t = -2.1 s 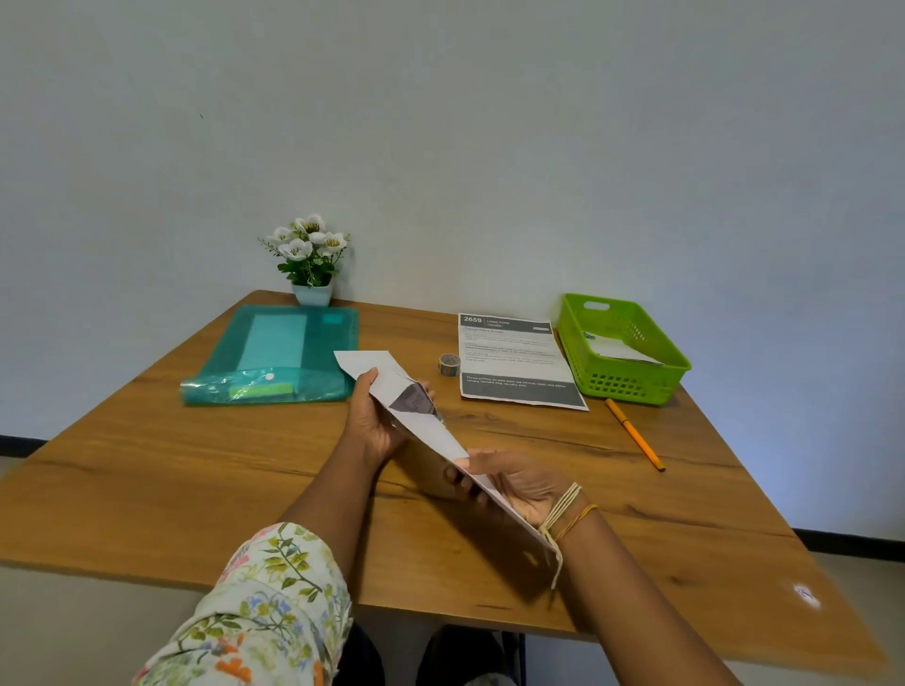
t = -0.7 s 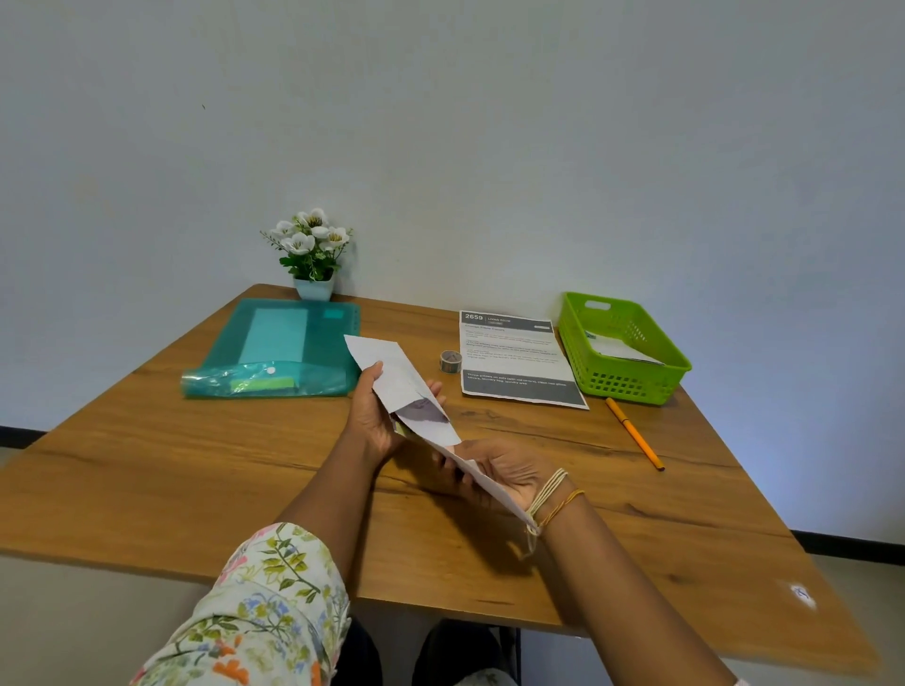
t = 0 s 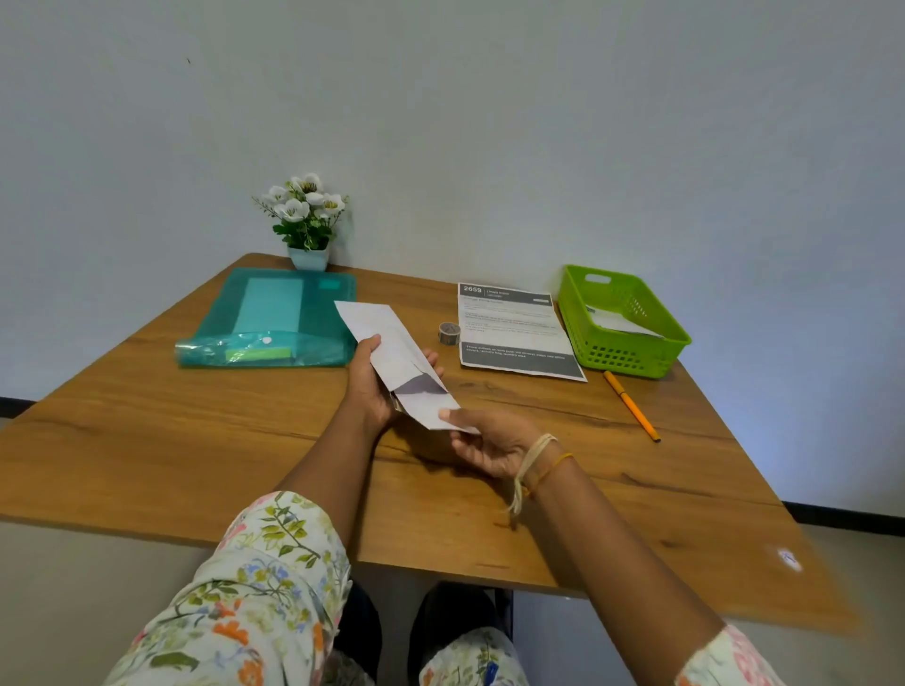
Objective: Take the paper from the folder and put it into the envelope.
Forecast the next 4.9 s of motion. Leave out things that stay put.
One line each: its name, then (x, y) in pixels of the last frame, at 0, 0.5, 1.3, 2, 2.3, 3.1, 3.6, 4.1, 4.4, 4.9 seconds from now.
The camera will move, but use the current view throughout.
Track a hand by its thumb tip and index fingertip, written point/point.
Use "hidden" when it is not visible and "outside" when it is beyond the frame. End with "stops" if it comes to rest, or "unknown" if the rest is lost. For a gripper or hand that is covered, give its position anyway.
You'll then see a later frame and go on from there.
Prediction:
white envelope: (382, 342) (379, 345) (411, 362) (454, 395) (447, 395) (444, 399) (440, 404) (441, 402) (415, 405) (440, 325)
left hand: (392, 335)/(422, 354) (392, 338)/(410, 353) (428, 373)/(429, 363) (470, 406)/(469, 378) (484, 420)/(490, 398) (481, 417)/(488, 400) (480, 419)/(486, 400) (484, 420)/(489, 398) (501, 435)/(502, 377) (440, 298)/(454, 304)
right hand: (437, 421)/(439, 425) (436, 415)/(436, 414) (466, 393)/(460, 391) (538, 406)/(534, 401) (528, 395)/(528, 408) (531, 405)/(523, 386) (532, 420)/(540, 409) (527, 423)/(543, 421) (499, 398)/(506, 405) (479, 375)/(473, 378)

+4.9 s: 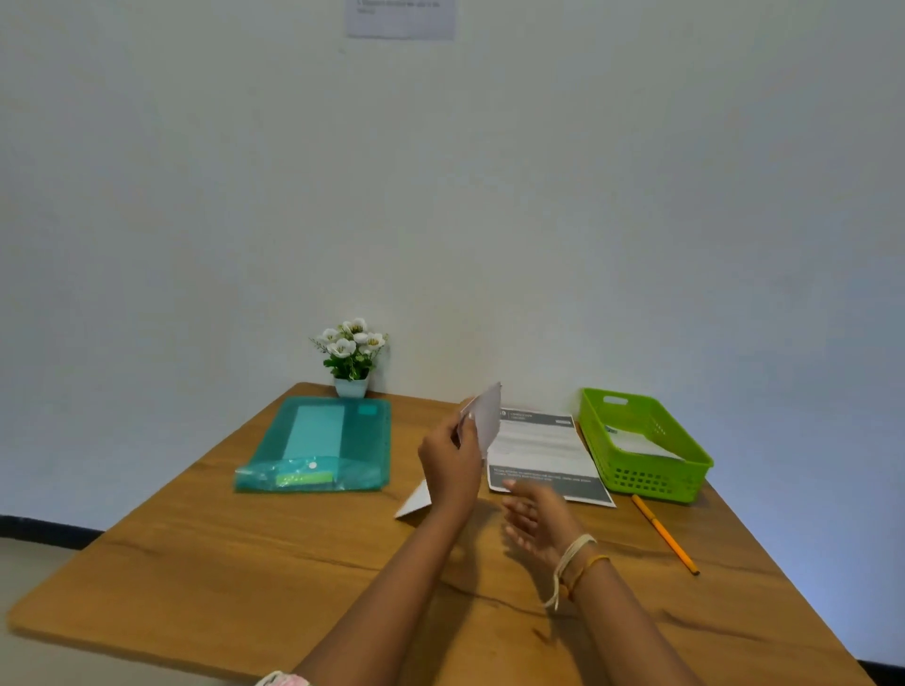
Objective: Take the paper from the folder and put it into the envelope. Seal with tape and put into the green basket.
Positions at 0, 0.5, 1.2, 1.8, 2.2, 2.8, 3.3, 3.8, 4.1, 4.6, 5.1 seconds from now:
white envelope: (467, 441) (479, 451) (484, 518) (480, 516) (481, 509) (483, 501) stops
small patterned tape roll: (476, 452) (476, 452) (476, 452) (471, 450) (467, 464) (481, 479) (477, 478) (475, 485) (477, 488) (478, 488) (457, 467)
left hand: (466, 417)/(478, 422) (410, 411)/(411, 412) (411, 501)/(398, 493) (456, 513)/(451, 490) (454, 506)/(448, 484) (475, 485)/(478, 453) (484, 493)/(479, 466) (487, 500)/(483, 468) (486, 509)/(486, 465) (490, 503)/(483, 474) (463, 473)/(463, 444)
right hand: (504, 488)/(498, 491) (529, 500)/(529, 495) (555, 516)/(569, 505) (479, 461)/(473, 447) (475, 472)/(474, 473) (487, 494)/(487, 491) (490, 487)/(489, 468) (487, 486)/(483, 478) (490, 486)/(488, 484) (505, 474)/(502, 473) (516, 475)/(517, 469)

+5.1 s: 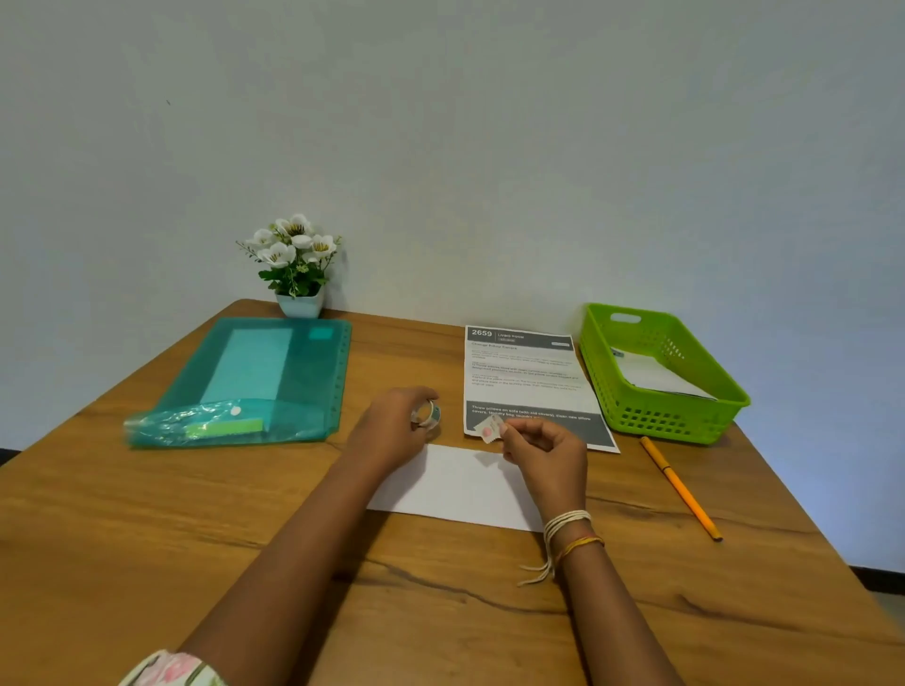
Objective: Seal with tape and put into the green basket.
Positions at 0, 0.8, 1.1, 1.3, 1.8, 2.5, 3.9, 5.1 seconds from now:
white envelope: (460, 485) (460, 485) (460, 485) (460, 485) (460, 485) (460, 485) (460, 485) (493, 576)
piece of patterned tape: (489, 429) (514, 416) (513, 417) (524, 421) (556, 471) (555, 470) hidden (534, 464)
left hand: (435, 424)/(437, 387) (512, 417)/(505, 417) (500, 412)/(500, 408) (511, 417)/(510, 413) (546, 470)/(545, 448) (545, 470)/(550, 451) (547, 472)/(542, 444) (519, 504)/(479, 479)
right hand: (502, 429)/(504, 423) (522, 422)/(527, 413) (529, 425)/(529, 419) (531, 426)/(532, 419) (568, 463)/(560, 462) (554, 472)/(552, 458) (564, 493)/(558, 464) (571, 500)/(573, 462)

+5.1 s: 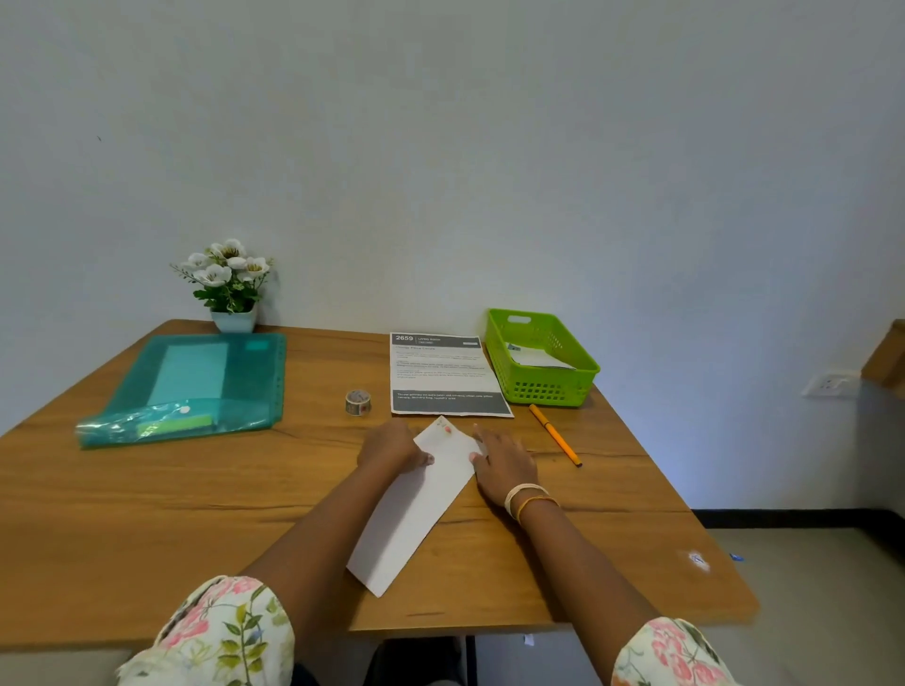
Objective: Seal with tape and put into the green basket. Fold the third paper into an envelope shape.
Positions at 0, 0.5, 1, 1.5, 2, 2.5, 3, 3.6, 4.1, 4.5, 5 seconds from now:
white envelope: (414, 502) (444, 437) (481, 394) (513, 356) (548, 304) (537, 348) (541, 355) stops
piece of patterned tape: (445, 429) (401, 369) (459, 348) (493, 302) (523, 260) hidden hidden hidden hidden hidden hidden
printed sheet with grey bands: (443, 372) (443, 372) (443, 372) (443, 372) (443, 372) (443, 372) (443, 372) (443, 372) (444, 374) (414, 370) (410, 447)
left hand: (435, 458)/(403, 446) (427, 400)/(411, 405) (469, 438)/(459, 447) (512, 379)/(514, 374) (546, 349)/(548, 327) (527, 358)/(520, 344) (460, 394)/(470, 386) (354, 423)/(360, 409) (352, 421)/(358, 405) (352, 422)/(358, 409) (294, 401)/(317, 404)
right hand: (474, 451)/(476, 425) (474, 441)/(468, 439) (526, 382)/(511, 376) (549, 385)/(543, 373) (580, 353)/(573, 344) (566, 363)/(569, 362) (521, 380)/(518, 368) (391, 415)/(408, 396) (417, 407)/(416, 407) (455, 425)/(451, 420) (501, 474)/(499, 477)

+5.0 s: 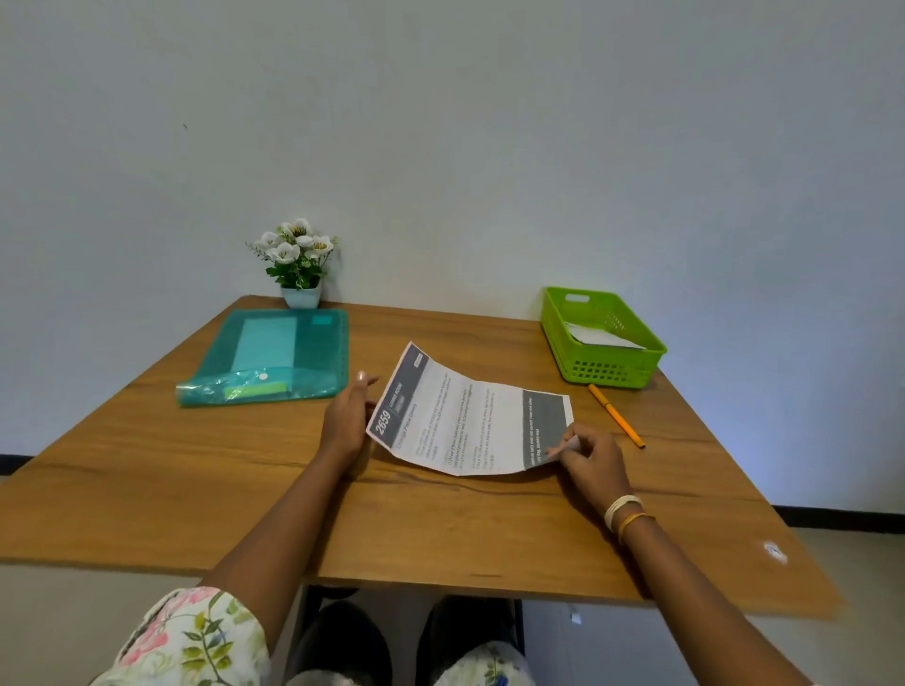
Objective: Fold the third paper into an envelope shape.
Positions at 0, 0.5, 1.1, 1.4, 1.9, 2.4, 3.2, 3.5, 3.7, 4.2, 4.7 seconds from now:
printed sheet with grey bands: (471, 423) (503, 440) (496, 441) (498, 443) (512, 449) (498, 453) (501, 455) (504, 456) (502, 452) (483, 431) (486, 429)
left hand: (362, 375)/(382, 379) (394, 431)/(405, 405) (402, 433)/(396, 395) (398, 415)/(393, 393) (437, 434)/(436, 437) (426, 426)/(422, 404) (421, 424)/(429, 400) (457, 448)/(466, 434) (459, 452)/(466, 443) (458, 455)/(463, 426) (455, 454)/(430, 415)
right hand: (562, 455)/(561, 457) (500, 437)/(497, 428) (442, 464)/(451, 431) (454, 455)/(462, 425) (476, 431)/(465, 437) (471, 434)/(469, 421) (450, 419)/(443, 433) (481, 437)/(478, 448) (497, 444)/(494, 436) (480, 443)/(478, 418) (511, 468)/(527, 435)

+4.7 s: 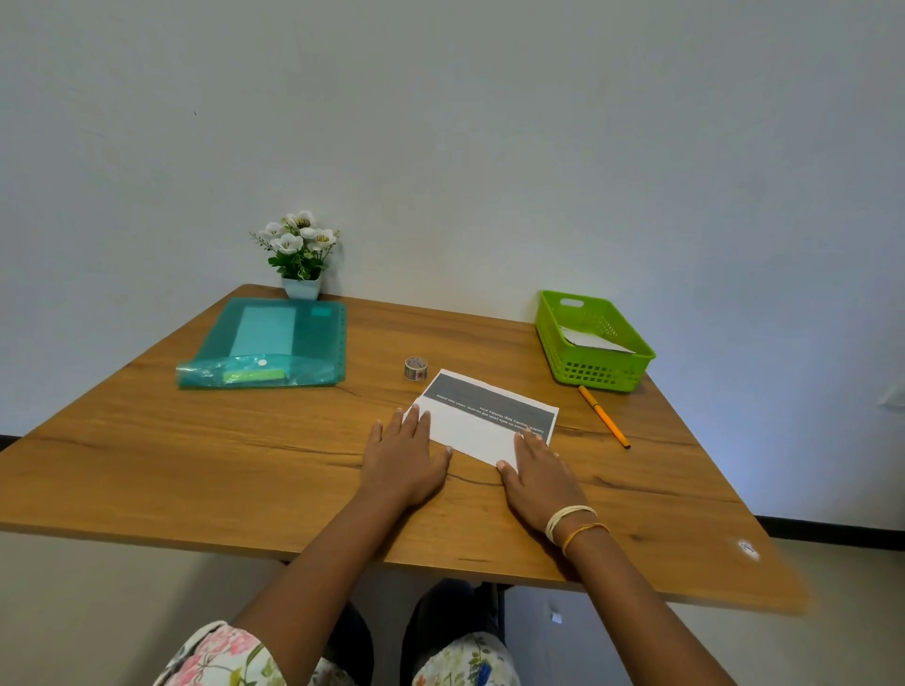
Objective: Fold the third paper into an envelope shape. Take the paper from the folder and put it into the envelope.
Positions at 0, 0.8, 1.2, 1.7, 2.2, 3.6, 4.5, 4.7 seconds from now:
printed sheet with grey bands: (479, 419) (484, 435) (483, 426) (492, 415) (472, 433) (518, 405) stops
teal plastic folder: (270, 342) (270, 342) (270, 342) (270, 342) (270, 342) (270, 342) (344, 356) (352, 360)
left hand: (448, 442)/(425, 404) (440, 429)/(447, 422) (435, 422)/(434, 399) (456, 436)/(457, 394) (450, 444)/(456, 418) (352, 396)/(322, 372) (306, 387)/(303, 373) (304, 382)/(304, 368)
right hand: (501, 458)/(518, 428) (474, 494)/(493, 450) (495, 462)/(507, 471) (545, 422)/(533, 411) (505, 428)/(497, 410) (486, 413)/(491, 389) (366, 390)/(361, 353) (364, 398)/(354, 364)

